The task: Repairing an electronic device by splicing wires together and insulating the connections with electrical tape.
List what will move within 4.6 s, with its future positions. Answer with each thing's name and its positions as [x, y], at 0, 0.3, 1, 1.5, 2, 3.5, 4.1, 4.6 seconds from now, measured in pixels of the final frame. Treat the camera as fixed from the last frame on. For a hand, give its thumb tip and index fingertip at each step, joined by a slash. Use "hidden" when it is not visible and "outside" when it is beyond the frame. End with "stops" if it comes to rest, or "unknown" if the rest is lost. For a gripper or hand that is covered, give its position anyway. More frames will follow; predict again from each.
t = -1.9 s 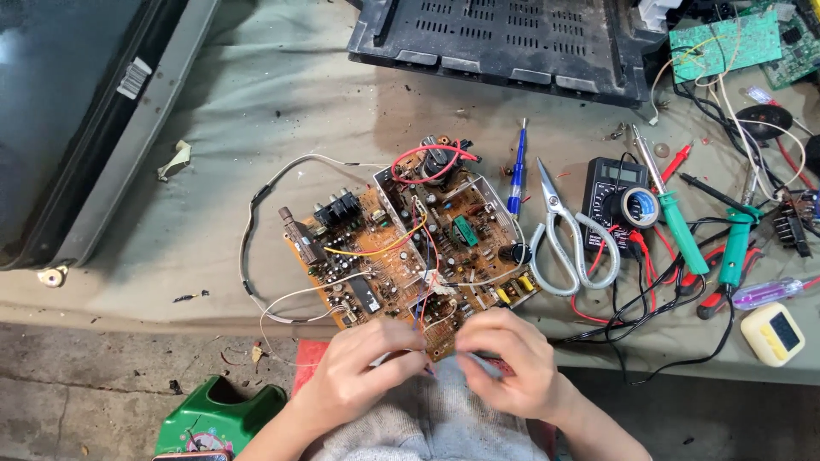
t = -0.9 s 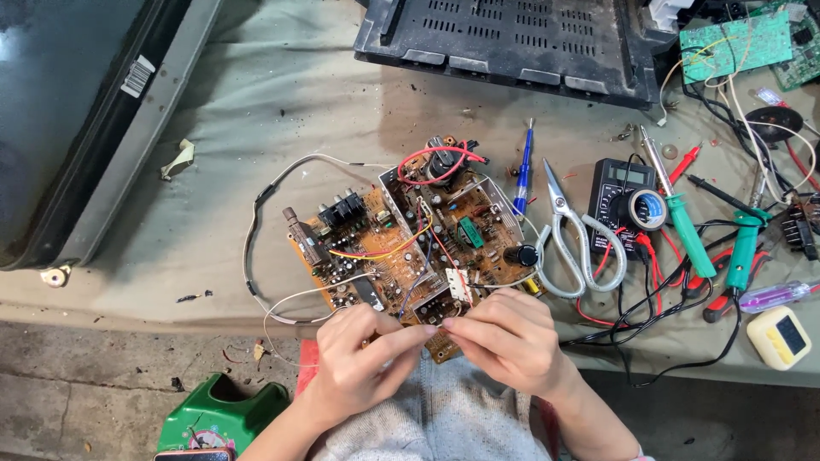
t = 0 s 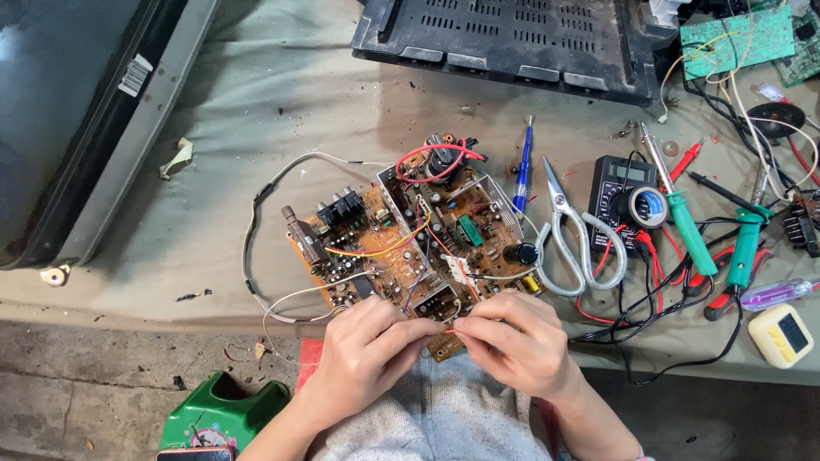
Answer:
thin orange and blue wires: [450, 329] [448, 330] [442, 334] [447, 338] [450, 344] [457, 344] [466, 341] [465, 346]
left hand: [420, 339]/[436, 323] [425, 339]/[435, 325] [433, 341]/[431, 337] [437, 345]/[438, 336] [437, 358]/[440, 348] [447, 348]/[446, 342] [455, 343]/[456, 338] [471, 356]/[458, 333]
right hand: [458, 331]/[461, 322] [458, 333]/[458, 325] [455, 336]/[452, 331] [453, 342]/[458, 332] [459, 345]/[461, 342] [466, 355]/[460, 351] [473, 354]/[471, 352] [478, 356]/[471, 342]

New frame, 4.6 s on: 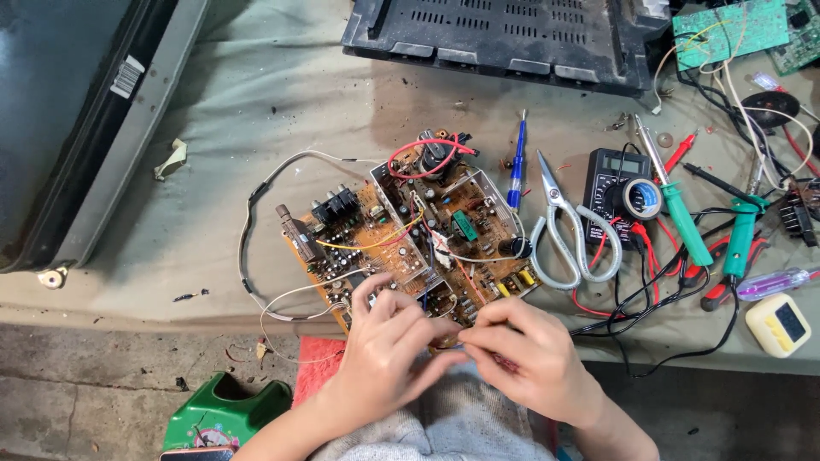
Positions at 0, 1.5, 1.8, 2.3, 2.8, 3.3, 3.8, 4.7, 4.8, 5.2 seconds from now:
roll of black electrical tape: [641, 199] [481, 357] [493, 355] [471, 340] [479, 341] [482, 344] [488, 344] [502, 353] stops
thin orange and blue wires: [459, 341] [417, 292] stops
left hand: [466, 351]/[452, 328] [467, 382]/[478, 341] [484, 393]/[499, 351] [467, 378]/[454, 295] [473, 377]/[463, 295] [483, 366]/[484, 309] [468, 369]/[481, 311] [466, 377]/[482, 327] [466, 378]/[482, 331] [467, 383]/[484, 338]
right hand: [473, 351]/[466, 337] [501, 391]/[471, 376] [490, 388]/[493, 365] [484, 375]/[465, 359] [490, 372]/[476, 362] [495, 358]/[472, 351] [508, 364]/[467, 354] [496, 367]/[506, 374] [496, 366]/[508, 377] [491, 372]/[508, 379]

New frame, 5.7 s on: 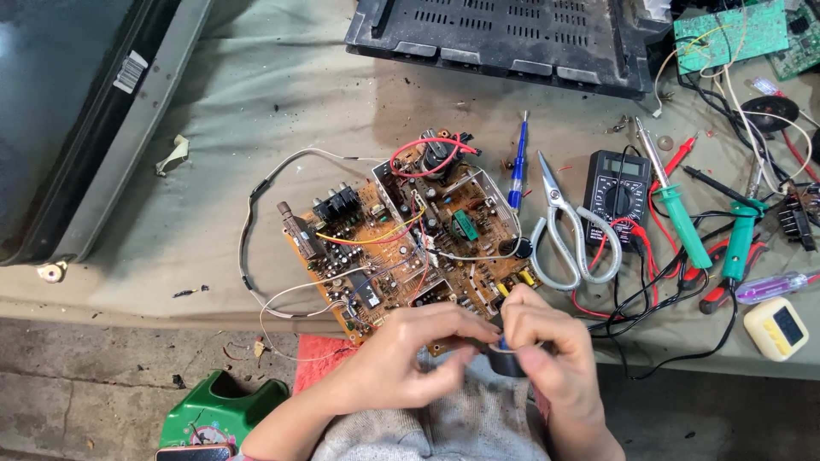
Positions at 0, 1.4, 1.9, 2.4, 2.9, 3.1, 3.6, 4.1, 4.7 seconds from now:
roll of black electrical tape: [510, 355] [483, 326] [468, 320] [480, 320] [468, 316] [471, 317] [482, 317] [475, 301] [482, 307]
left hand: [459, 362]/[487, 343] [490, 363]/[485, 345] [486, 361]/[470, 339] [484, 354]/[479, 334] [480, 357]/[463, 316] [485, 357]/[468, 325] [480, 350]/[480, 319] [467, 339]/[444, 314] [469, 345]/[448, 329]
right hand: [515, 358]/[525, 365] [510, 342]/[517, 345] [485, 345]/[507, 333] [505, 338]/[513, 344] [496, 342]/[498, 339] [496, 333]/[504, 340] [508, 331]/[506, 341] [494, 342]/[490, 348] [498, 346]/[496, 348]

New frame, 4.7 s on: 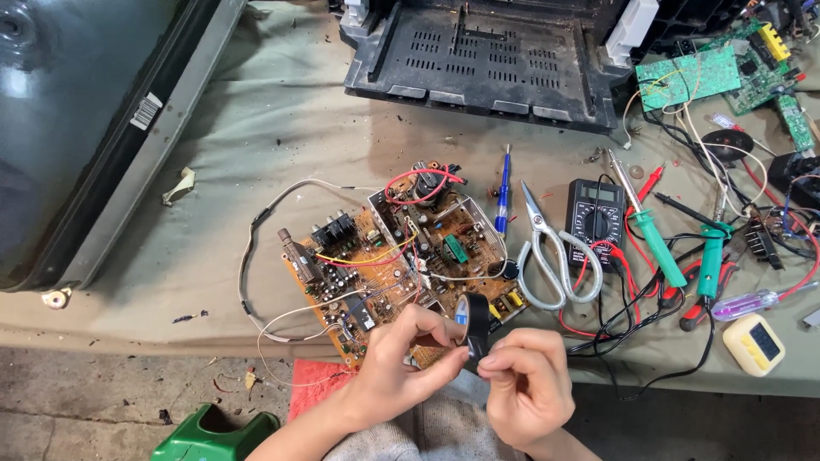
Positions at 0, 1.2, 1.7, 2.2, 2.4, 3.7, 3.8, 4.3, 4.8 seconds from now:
roll of black electrical tape: [471, 320] [465, 311] [464, 319] [464, 295] [471, 288] [476, 314] [454, 317] [460, 303] [487, 345]
gray-handled metal scissors: [552, 250] [552, 250] [555, 253] [584, 375] [551, 381] [523, 392] [596, 358] [670, 249] [667, 251]
short piece of black tape: hidden hidden hidden hidden hidden hidden hidden [443, 342] [479, 389]
left hand: [460, 356]/[441, 341] [449, 343]/[443, 349] [445, 360]/[429, 364] [445, 342]/[421, 343] [447, 334]/[426, 332] [453, 357]/[437, 345] [429, 357]/[410, 347] [428, 357]/[409, 351] [462, 404]/[447, 395]
right hand: [487, 356]/[486, 358] [524, 363]/[559, 365] [554, 280]/[572, 252] [550, 432]/[546, 412] [539, 403]/[531, 412] [593, 410]/[523, 442] [662, 361]/[588, 397] [642, 262]/[668, 270] [524, 364]/[518, 321]

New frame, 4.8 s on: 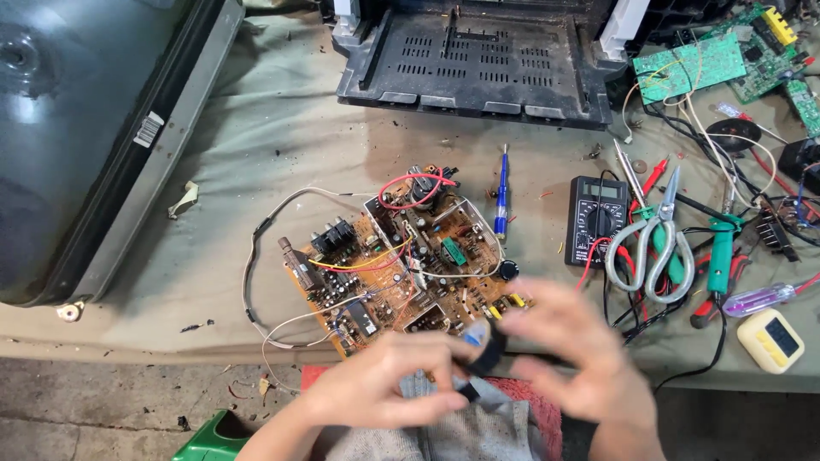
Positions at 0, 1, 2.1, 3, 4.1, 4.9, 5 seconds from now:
roll of black electrical tape: [480, 347] [558, 254] stops
thin orange and blue wires: hidden [384, 347] [445, 365] [450, 335] [467, 330] [451, 343] [448, 353]
short piece of black tape: [468, 392] hidden hidden [467, 334] [464, 342] [439, 359] [438, 369]
left hand: [451, 407]/[436, 398] [334, 356]/[354, 337] [442, 381]/[424, 380] [449, 360]/[435, 290] [454, 356]/[442, 301] [424, 364]/[408, 284] [420, 374]/[409, 293]
right hand: [516, 365]/[507, 321] [573, 271]/[581, 250] [456, 386]/[449, 382] [485, 333]/[470, 326] [481, 349]/[466, 336] [464, 346]/[452, 335] [460, 349]/[456, 342]

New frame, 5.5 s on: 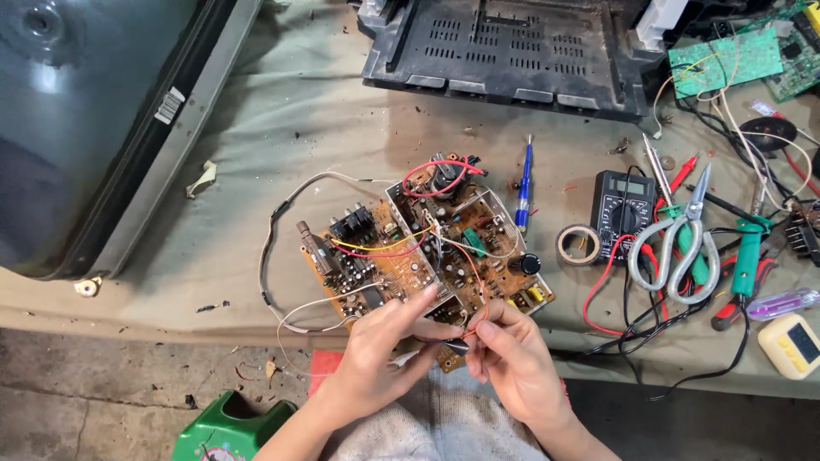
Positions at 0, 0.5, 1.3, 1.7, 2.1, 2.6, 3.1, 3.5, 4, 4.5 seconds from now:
short piece of black tape: [456, 346] [467, 345] [459, 340] [461, 350] [462, 347] [454, 343] [447, 325] [450, 332] [461, 334] [458, 327]
left hand: [431, 348]/[433, 282] [444, 344]/[453, 333] [446, 350]/[459, 347] [452, 356]/[456, 358] [449, 352]/[456, 344] [445, 344]/[440, 339] [445, 335]/[430, 291] [452, 344]/[419, 287] [462, 340]/[451, 334] [449, 342]/[454, 336]
right hand: [484, 328]/[476, 327] [477, 335]/[485, 322] [477, 336]/[487, 331] [473, 341]/[488, 335] [471, 346]/[487, 333] [460, 349]/[473, 336] [460, 344]/[474, 327] [467, 347]/[479, 333] [482, 339]/[491, 326] [478, 341]/[486, 331]

